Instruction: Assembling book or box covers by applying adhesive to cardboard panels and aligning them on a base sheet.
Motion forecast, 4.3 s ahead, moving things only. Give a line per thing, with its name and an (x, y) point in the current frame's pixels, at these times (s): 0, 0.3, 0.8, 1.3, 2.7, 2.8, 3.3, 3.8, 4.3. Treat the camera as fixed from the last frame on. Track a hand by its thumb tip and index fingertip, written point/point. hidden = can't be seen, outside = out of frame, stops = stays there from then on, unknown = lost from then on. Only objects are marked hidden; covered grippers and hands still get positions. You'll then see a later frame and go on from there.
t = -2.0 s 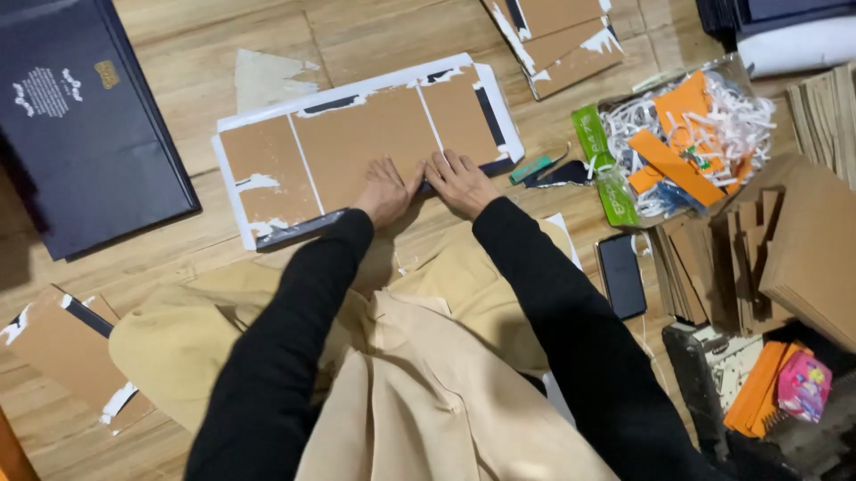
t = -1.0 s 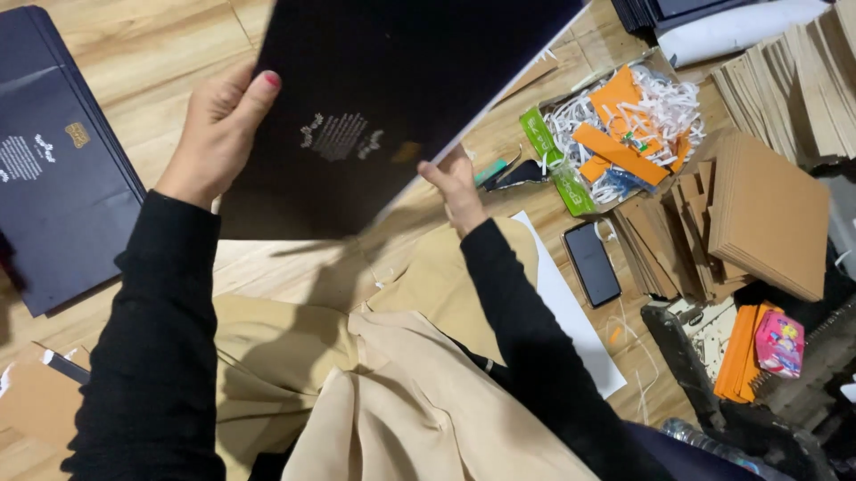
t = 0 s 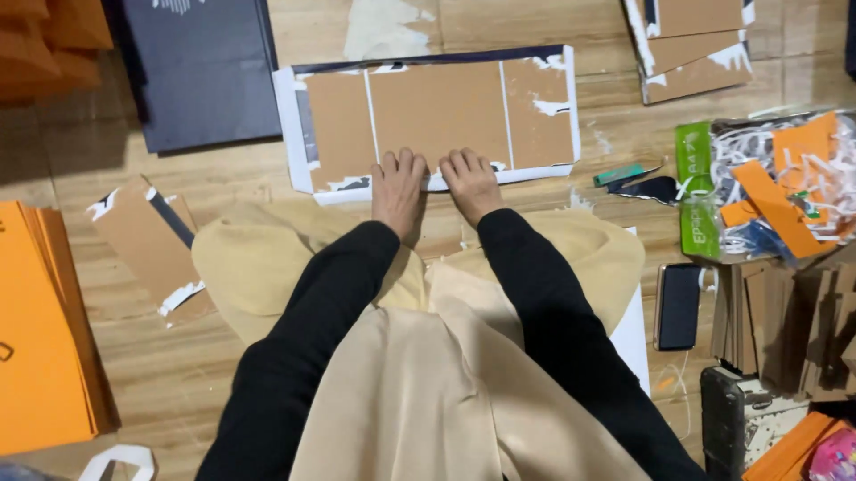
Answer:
navy cover sheet with cardboard panels: (431, 120) (433, 117) (442, 114) (444, 108) (445, 111) (445, 110) (436, 111) stops
small green creasing tool: (618, 174) (618, 174) (618, 174) (618, 174) (618, 174) (618, 174) (607, 168) (597, 162) (581, 141)
left hand: (413, 184)/(415, 165) (410, 176)/(413, 164) (395, 186)/(391, 165) (396, 187)/(395, 161) (517, 160)/(500, 92) (518, 161)/(502, 91) (514, 164)/(496, 91) (512, 157)/(498, 92) (509, 155)/(497, 92)
right hand: (443, 164)/(445, 163) (446, 167)/(445, 163) (453, 177)/(460, 167) (456, 177)/(463, 156) (524, 165)/(534, 131) (528, 165)/(537, 130) (560, 160)/(585, 124) (603, 172)/(609, 156) (580, 151)/(592, 141)

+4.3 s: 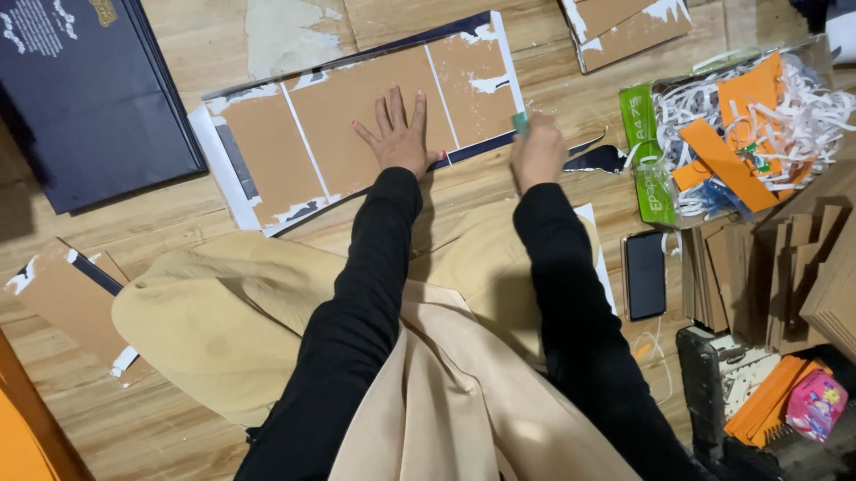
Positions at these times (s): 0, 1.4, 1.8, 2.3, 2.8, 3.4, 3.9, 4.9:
small green creasing tool: (522, 126) (508, 130) (452, 159) (458, 156) (394, 175) (408, 167) (472, 139) (328, 205)
left hand: (445, 156)/(421, 92) (442, 157)/(417, 91) (439, 157)/(419, 96) (368, 194)/(330, 123) (362, 188)/(330, 120) (364, 189)/(332, 120) (361, 189)/(334, 122) (305, 209)/(287, 139)
right hand: (519, 139)/(530, 127) (504, 138)/(516, 137) (450, 172)/(460, 160) (452, 171)/(464, 163) (389, 191)/(387, 170) (410, 179)/(396, 171) (466, 157)/(476, 147) (315, 224)/(323, 216)

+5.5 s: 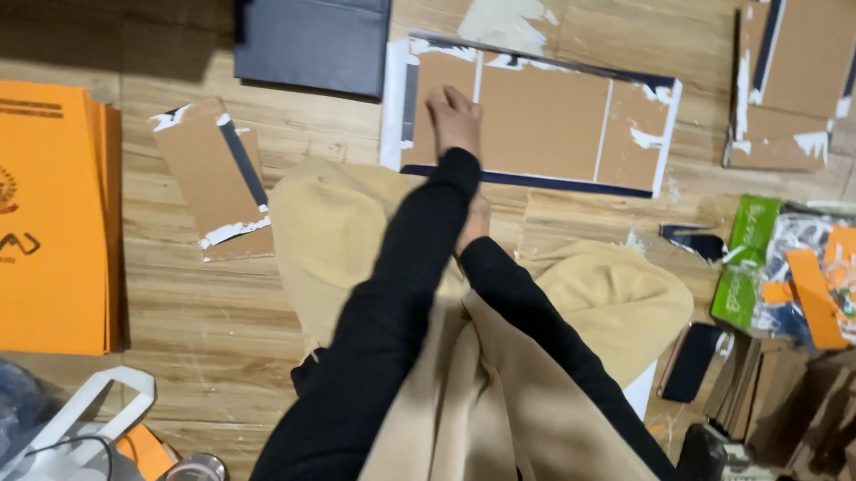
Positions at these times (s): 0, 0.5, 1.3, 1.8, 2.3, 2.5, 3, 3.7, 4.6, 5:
small green creasing tool: (458, 182) (426, 171) (546, 184) (613, 192) (620, 184) (635, 89) (646, 65) (640, 61) (605, 48) (660, 71)
left hand: (464, 119)/(470, 101) (445, 159)/(467, 100) (456, 127)/(467, 101) (440, 156)/(456, 107) (507, 130)/(530, 45) (505, 130)/(523, 55) (504, 129)/(523, 60) (505, 132)/(523, 63) (501, 130)/(520, 62) (513, 133)/(519, 66)
right hand: (448, 193)/(454, 187) (410, 180)/(418, 172) (471, 197)/(473, 186) (598, 200)/(616, 198) (605, 194)/(619, 197) (616, 100)/(631, 85) (630, 83)/(646, 67) (627, 81)/(640, 70) (588, 71)/(597, 50) (644, 86)/(662, 67)

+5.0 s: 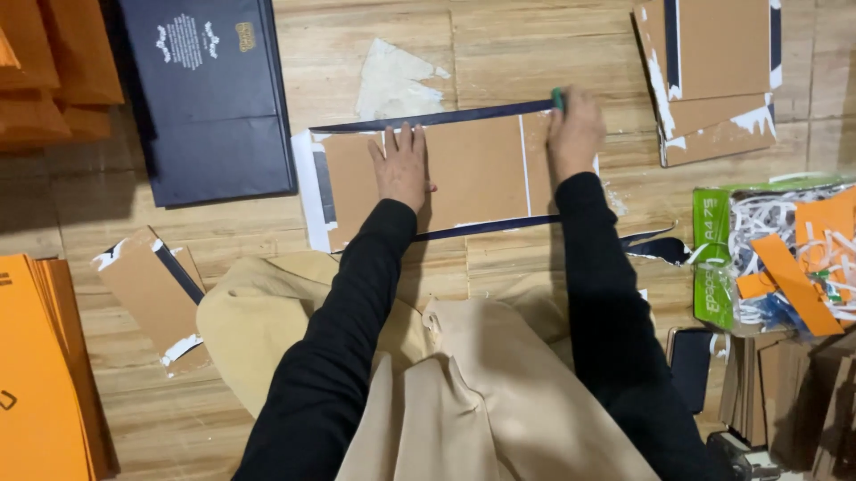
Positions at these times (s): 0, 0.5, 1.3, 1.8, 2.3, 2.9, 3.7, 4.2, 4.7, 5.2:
navy cover sheet with cardboard panels: (448, 174) (448, 174) (444, 173) (448, 172) (451, 173) (443, 172) (453, 188) (455, 182) (446, 150) (447, 149)
small green creasing tool: (558, 100) (376, 113) (316, 131) (310, 148) (408, 82) (572, 101) (644, 135) stops
left hand: (432, 189)/(418, 128) (433, 187)/(413, 150) (428, 175)/(418, 145) (426, 174)/(414, 137) (436, 189)/(418, 125) (430, 189)/(409, 124) (427, 198)/(422, 133) (439, 174)/(454, 133) (464, 226)/(473, 190) (471, 220)/(462, 194)
right hand: (554, 111)/(564, 91) (387, 121)/(382, 97) (334, 143)/(332, 123) (329, 161)/(324, 140) (410, 78)/(429, 85) (566, 109)/(580, 98) (556, 121)/(568, 118) (576, 172)/(584, 159) (594, 178)/(615, 170) (535, 255)/(563, 224)

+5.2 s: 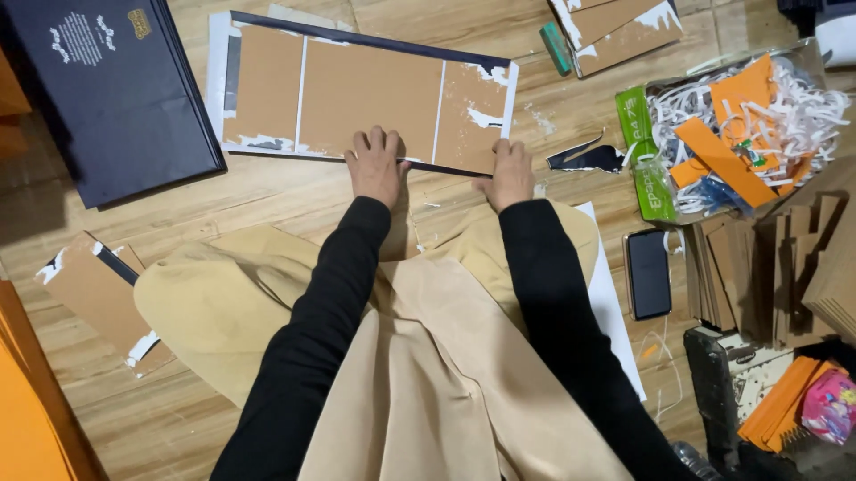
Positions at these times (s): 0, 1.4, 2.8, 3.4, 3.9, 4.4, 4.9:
navy cover sheet with cardboard panels: (366, 96) (380, 124) (362, 131) stops
small green creasing tool: (555, 48) (459, 149) (402, 175) (515, 135) (430, 158) (523, 129) (437, 149)
left hand: (407, 164)/(392, 139) (431, 166)/(408, 143) (367, 190)/(337, 125) stops
right hand: (477, 186)/(497, 150) (460, 167)/(461, 136) (411, 202)/(398, 182) (508, 142)/(516, 115) (436, 184)/(427, 163) (520, 139)/(524, 114) (447, 172)/(433, 156)

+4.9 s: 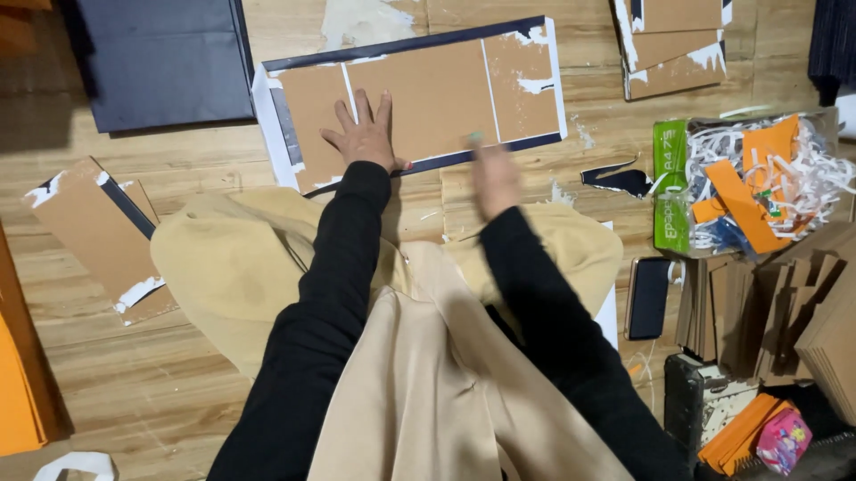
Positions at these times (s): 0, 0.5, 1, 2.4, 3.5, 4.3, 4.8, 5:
navy cover sheet with cardboard panels: (412, 104) (415, 104) (462, 93) (451, 93) stops
small green creasing tool: (476, 140) (424, 169) (488, 140) (387, 162) (410, 158) (425, 151) (464, 138) (479, 134)
left hand: (405, 169)/(388, 96) (406, 170)/(390, 95) (452, 155)/(438, 86) (364, 166)/(348, 93) (339, 149)/(347, 95) (339, 139)/(346, 96) (341, 119)/(344, 100) (340, 120)/(345, 97)
right hand: (482, 165)/(471, 147) (420, 199)/(415, 166) (489, 166)/(485, 139) (393, 180)/(385, 165) (415, 178)/(405, 159) (439, 170)/(425, 155) (366, 187)/(363, 180) (487, 158)/(473, 130)

